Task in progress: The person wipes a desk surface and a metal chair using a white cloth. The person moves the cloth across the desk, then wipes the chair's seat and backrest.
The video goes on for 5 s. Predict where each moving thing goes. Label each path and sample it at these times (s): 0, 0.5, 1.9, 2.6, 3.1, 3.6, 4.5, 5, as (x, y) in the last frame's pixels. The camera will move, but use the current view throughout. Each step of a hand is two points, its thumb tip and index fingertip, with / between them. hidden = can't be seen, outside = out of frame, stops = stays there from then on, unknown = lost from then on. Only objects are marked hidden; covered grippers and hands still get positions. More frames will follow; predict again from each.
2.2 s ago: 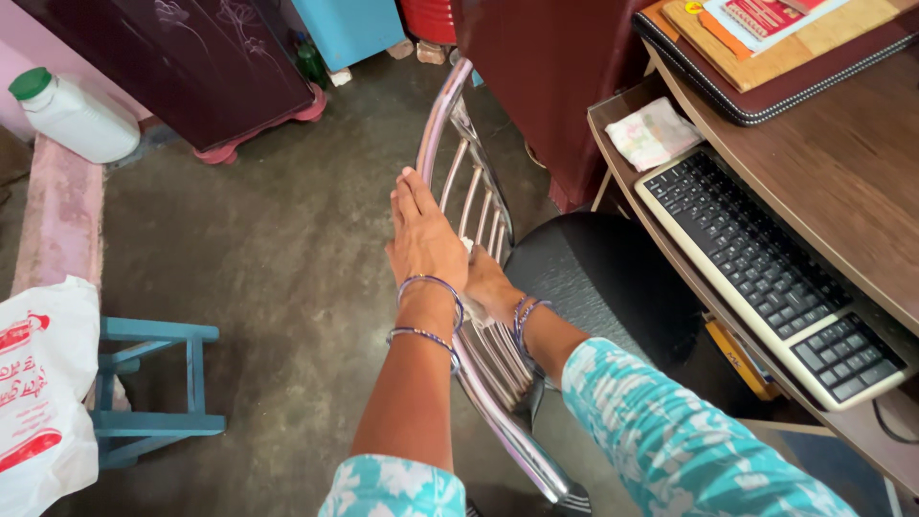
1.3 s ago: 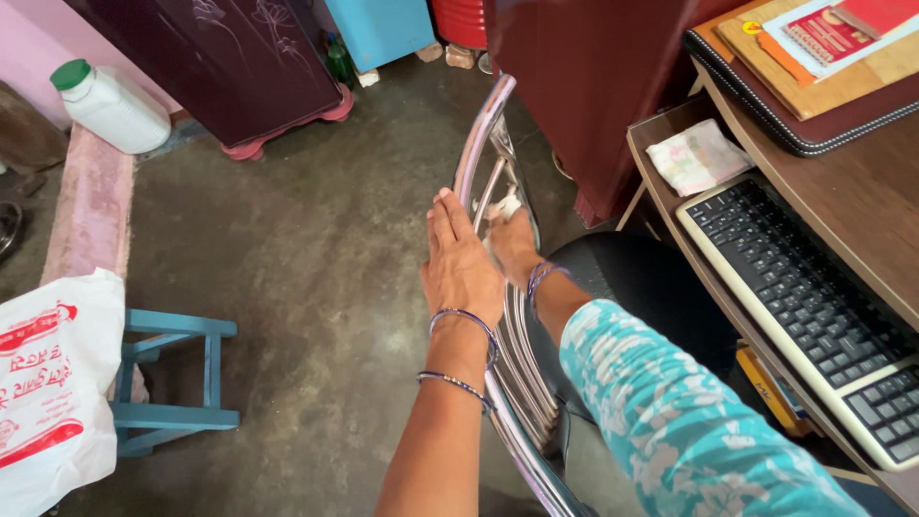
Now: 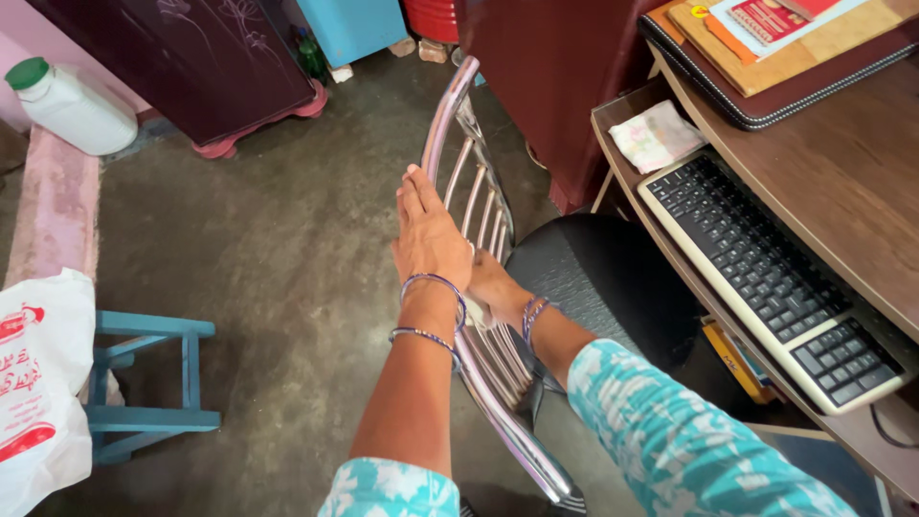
white wiping cloth: (475, 294) (471, 208) (526, 276) (480, 176) hidden hidden hidden hidden
metal chair with black seat: (538, 304) (514, 310) (506, 364) (502, 346) (506, 311) (493, 327) (523, 357) (535, 324)
left hand: (448, 234)/(409, 170) (450, 233)/(404, 170) (466, 242)/(443, 185) (476, 210)/(497, 169) (493, 233)/(501, 229) (500, 244)/(502, 238) (536, 296)/(536, 294) (541, 284)/(546, 294)
right hand: (450, 275)/(459, 264) (472, 180)/(469, 192) (536, 245)/(517, 244) (485, 219)/(475, 230) (416, 331)/(453, 302) (442, 334)/(461, 335) (515, 345)/(533, 389) (562, 340)/(576, 355)

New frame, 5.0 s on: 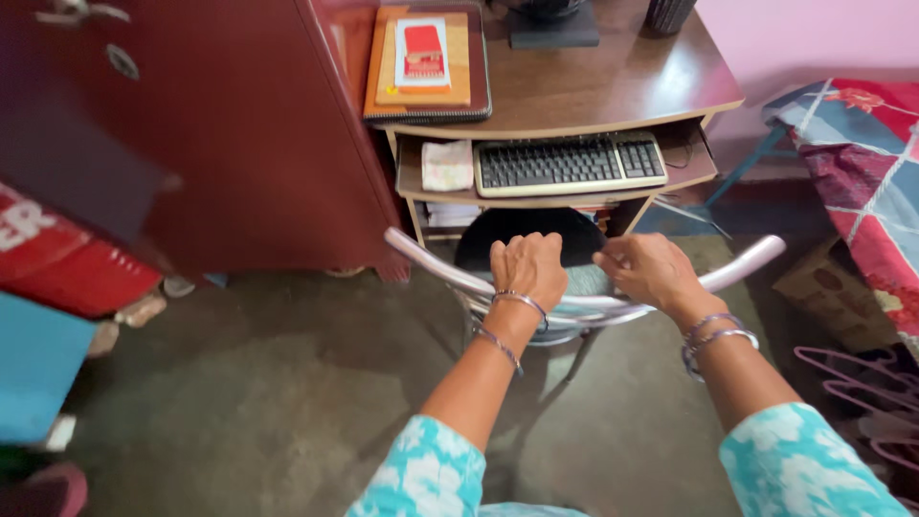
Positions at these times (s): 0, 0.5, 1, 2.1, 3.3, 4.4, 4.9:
white wiping cloth: hidden hidden (420, 222) (520, 280) (720, 267) (642, 229) (620, 248)
metal chair with black seat: (553, 284) (515, 285) (507, 280) (516, 293) (554, 265) (709, 215) (709, 215)
left hand: (545, 255)/(549, 258) (461, 243)/(468, 244) (415, 218)/(431, 207) (515, 263)/(546, 250) (719, 270)/(729, 258) (635, 207)/(621, 211) (578, 249)/(571, 247)
right hand: (595, 260)/(602, 260) (543, 267)/(551, 266) (514, 270)/(517, 264) (640, 321)/(711, 311) (770, 235)/(768, 242) (667, 202)/(645, 201) (614, 251)/(589, 234)

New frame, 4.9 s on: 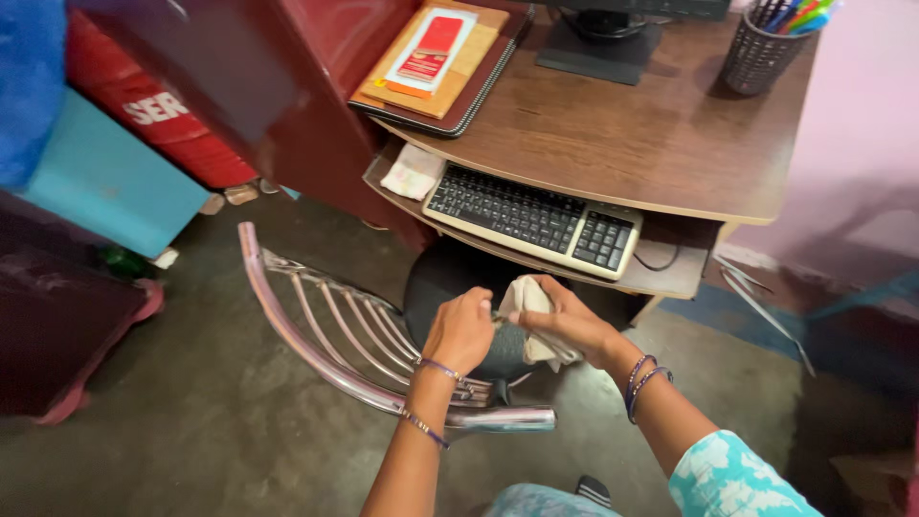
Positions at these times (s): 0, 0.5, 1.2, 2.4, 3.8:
white wiping cloth: (534, 319) (468, 317) (361, 398) (382, 384) (394, 366)
metal chair with black seat: (416, 337) (423, 288) (366, 321) (341, 334) (345, 332)
left hand: (485, 301)/(488, 295) (414, 316)/(402, 293) (280, 399)/(316, 394) (278, 380)/(311, 370) (291, 378)/(322, 371)
right hand: (516, 320)/(515, 289) (464, 305)/(442, 293) (359, 387)/(339, 376) (384, 383)/(362, 376) (404, 355)/(382, 345)

